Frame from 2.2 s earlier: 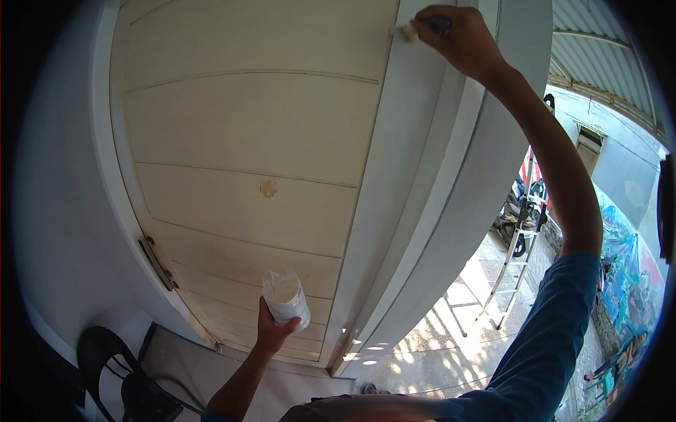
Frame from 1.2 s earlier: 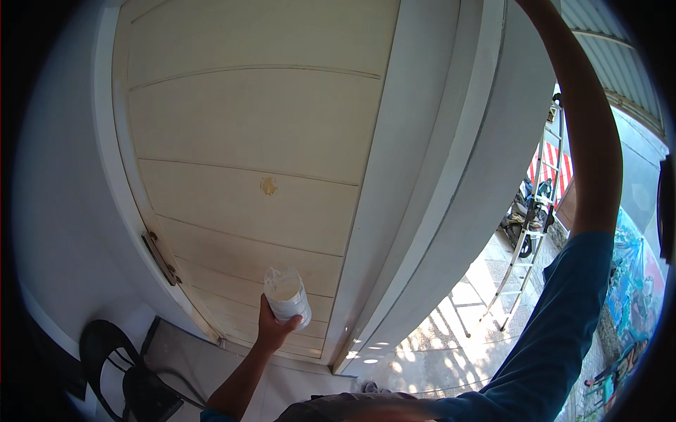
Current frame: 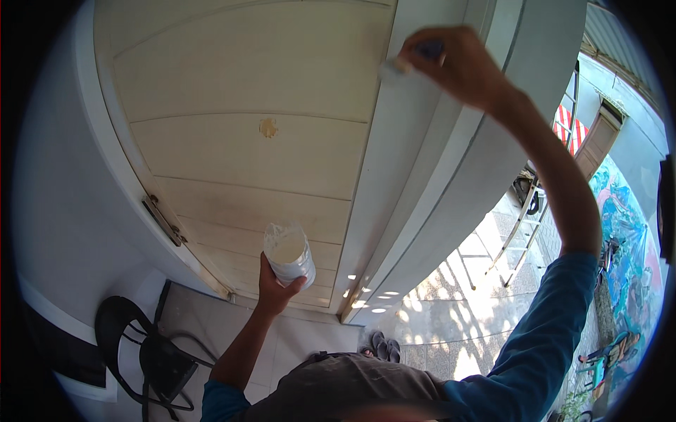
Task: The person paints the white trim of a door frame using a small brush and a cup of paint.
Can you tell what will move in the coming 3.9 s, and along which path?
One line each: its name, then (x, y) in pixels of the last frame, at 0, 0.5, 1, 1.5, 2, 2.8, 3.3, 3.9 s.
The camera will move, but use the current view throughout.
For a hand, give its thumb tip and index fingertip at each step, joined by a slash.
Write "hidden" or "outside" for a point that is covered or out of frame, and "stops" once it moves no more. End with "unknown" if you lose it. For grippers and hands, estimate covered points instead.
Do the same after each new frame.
white plastic paint cup: (289, 256) (290, 262) (295, 268) (334, 277) (348, 284) (340, 283) (337, 277) (346, 283)
small paintbrush with blue-tipped handle: (409, 61) (379, 206) (397, 145) (425, 251) (361, 285) (349, 288) (380, 267) (357, 286)
left hand: (304, 279)/(278, 245) (303, 287)/(279, 253) (308, 294)/(284, 258) (335, 304)/(317, 253) (351, 313)/(345, 260) (344, 310)/(331, 255) (337, 300)/(323, 257) (346, 308)/(337, 262)
right hand: (406, 64)/(410, 59) (379, 209)/(383, 207) (394, 169)/(395, 164) (440, 251)/(441, 236) (365, 294)/(368, 284) (355, 294)/(355, 282) (388, 262)/(396, 256) (360, 295)/(361, 281)

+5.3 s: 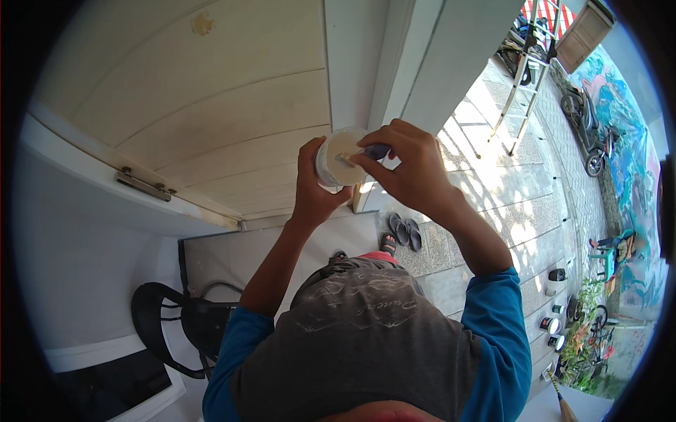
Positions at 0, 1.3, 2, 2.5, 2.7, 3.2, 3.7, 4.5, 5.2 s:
white plastic paint cup: (344, 158) (387, 161) (443, 177) (475, 187) (476, 191) (446, 193) (382, 163) (336, 130) (329, 131)
small paintbrush with blue-tipped handle: (359, 157) (426, 159) (493, 178) (525, 190) (525, 193) (496, 201) (418, 163) (378, 135) hidden
left hand: (351, 183)/(323, 140) (399, 187)/(375, 145) (447, 199)/(436, 161) (474, 213)/(470, 171) (475, 212)/(472, 174) (446, 217)/(438, 175) (387, 189)/(371, 146) (343, 161)/(328, 120) (337, 160)/(323, 122)
right hand: (356, 160)/(365, 146) (422, 161)/(425, 150) (491, 177)/(496, 169) (521, 193)/(526, 184) (521, 194)/(527, 186) (496, 198)/(501, 197) (413, 162)/(421, 161) (399, 123)/(401, 133) unknown

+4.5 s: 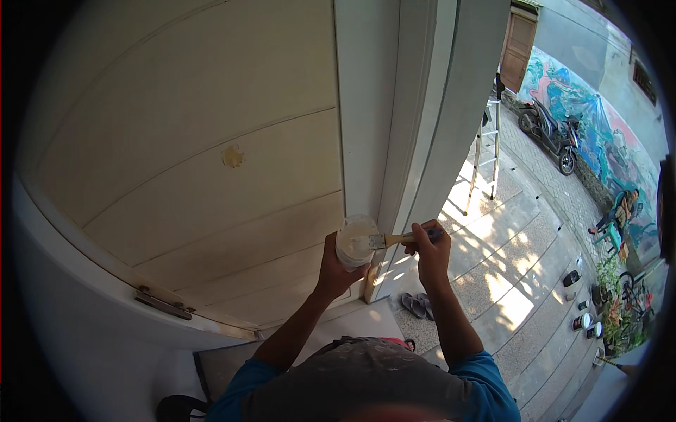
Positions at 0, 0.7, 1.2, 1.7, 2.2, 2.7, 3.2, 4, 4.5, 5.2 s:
white plastic paint cup: (357, 242) (351, 244) (334, 244) (335, 244) (337, 243) (334, 243) (337, 241) (342, 237) (337, 238) (343, 240)
small paintbrush with blue-tipped handle: (397, 239) (448, 5) (413, 42) (401, 7) (404, 79) (402, 143) (408, 92) outside hidden hidden
left hand: (369, 267)/(348, 234) (364, 268)/(344, 236) (350, 267)/(328, 238) unknown
right hand: (412, 225)/(415, 233) (460, 4)/(465, 2) (402, 24)/(416, 25) (392, 16)/(404, 11) outside (403, 142)/(402, 133) outside outside outside outside

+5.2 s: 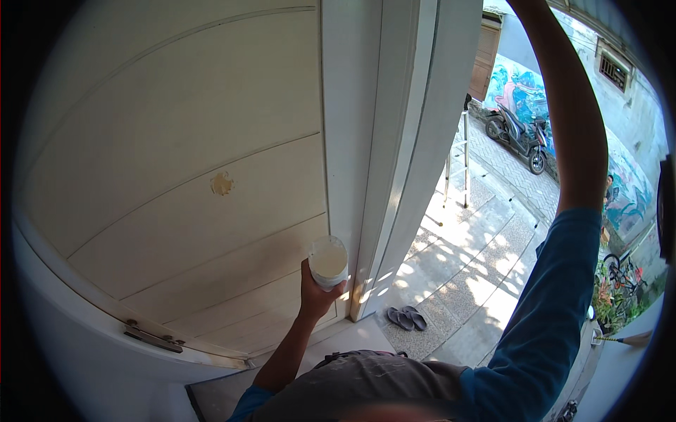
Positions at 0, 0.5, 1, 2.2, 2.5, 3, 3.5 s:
white plastic paint cup: (328, 262) (318, 264) (321, 262) (318, 265) (317, 266) (323, 267) (321, 274)
small paintbrush with blue-tipped handle: hidden (398, 81) hidden hidden hidden hidden (361, 77)
right hand: outside (400, 74)/(393, 66) outside outside unknown

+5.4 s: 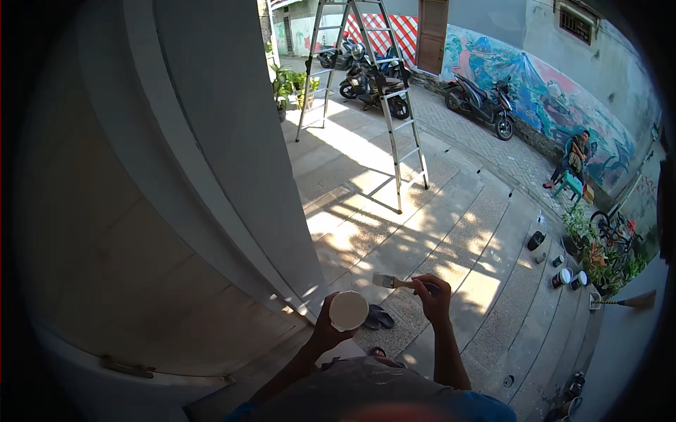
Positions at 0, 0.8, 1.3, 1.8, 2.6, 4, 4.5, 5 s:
white plastic paint cup: (348, 311) (383, 267) (389, 262) (388, 266) (396, 268) (389, 292) (390, 294) (392, 297)
small paintbrush with blue-tipped handle: (406, 284) (445, 239) (408, 252) (405, 265) (420, 258) (414, 285) (416, 286) (422, 290)
left hand: (357, 331)/(341, 296) (389, 285)/(370, 246) (399, 279)/(378, 240) (401, 283)/(378, 243) (400, 286)/(385, 249) (400, 310)/(380, 279) (399, 313)/(381, 281) (400, 315)/(385, 283)
right hand: (411, 283)/(410, 280) (460, 241)/(462, 225) (414, 264)/(410, 254) (408, 272)/(407, 263) (421, 260)/(423, 250) (410, 280)/(414, 277) (412, 280)/(415, 280) (417, 285)/(425, 286)

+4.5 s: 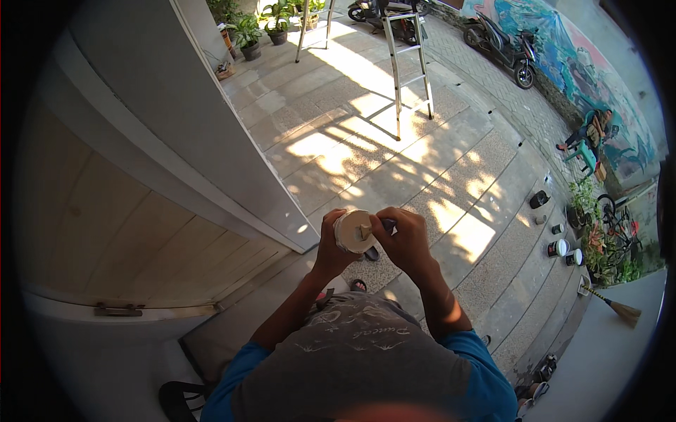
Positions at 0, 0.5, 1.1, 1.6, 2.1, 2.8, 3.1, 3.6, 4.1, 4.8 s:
white plastic paint cup: (355, 231) (356, 236) (329, 251) (312, 264) (312, 297) (254, 273) (223, 259) (224, 262) (230, 250) (206, 262)
small paintbrush with blue-tipped handle: (375, 229) (381, 235) (339, 258) (317, 281) (318, 316) (255, 290) (213, 274) (215, 277) (250, 262) (263, 234)
left hand: (364, 254)/(344, 215) (365, 256)/(348, 218) (335, 271)/(325, 231) (318, 283)/(307, 242) (318, 311)/(304, 278) (264, 290)/(242, 260) (231, 277)/(213, 246) (230, 278)/(216, 247) (238, 265)/(227, 239) (216, 275)/(205, 249)
right hand: (369, 222)/(375, 222) (376, 229)/(386, 230) (336, 253)/(342, 253) (311, 275)/(320, 275) (318, 308)/(322, 309) (253, 285)/(260, 284) (209, 271)/(217, 270) (213, 275)/(219, 273) (258, 268)/(257, 262) (266, 231)/(265, 230)

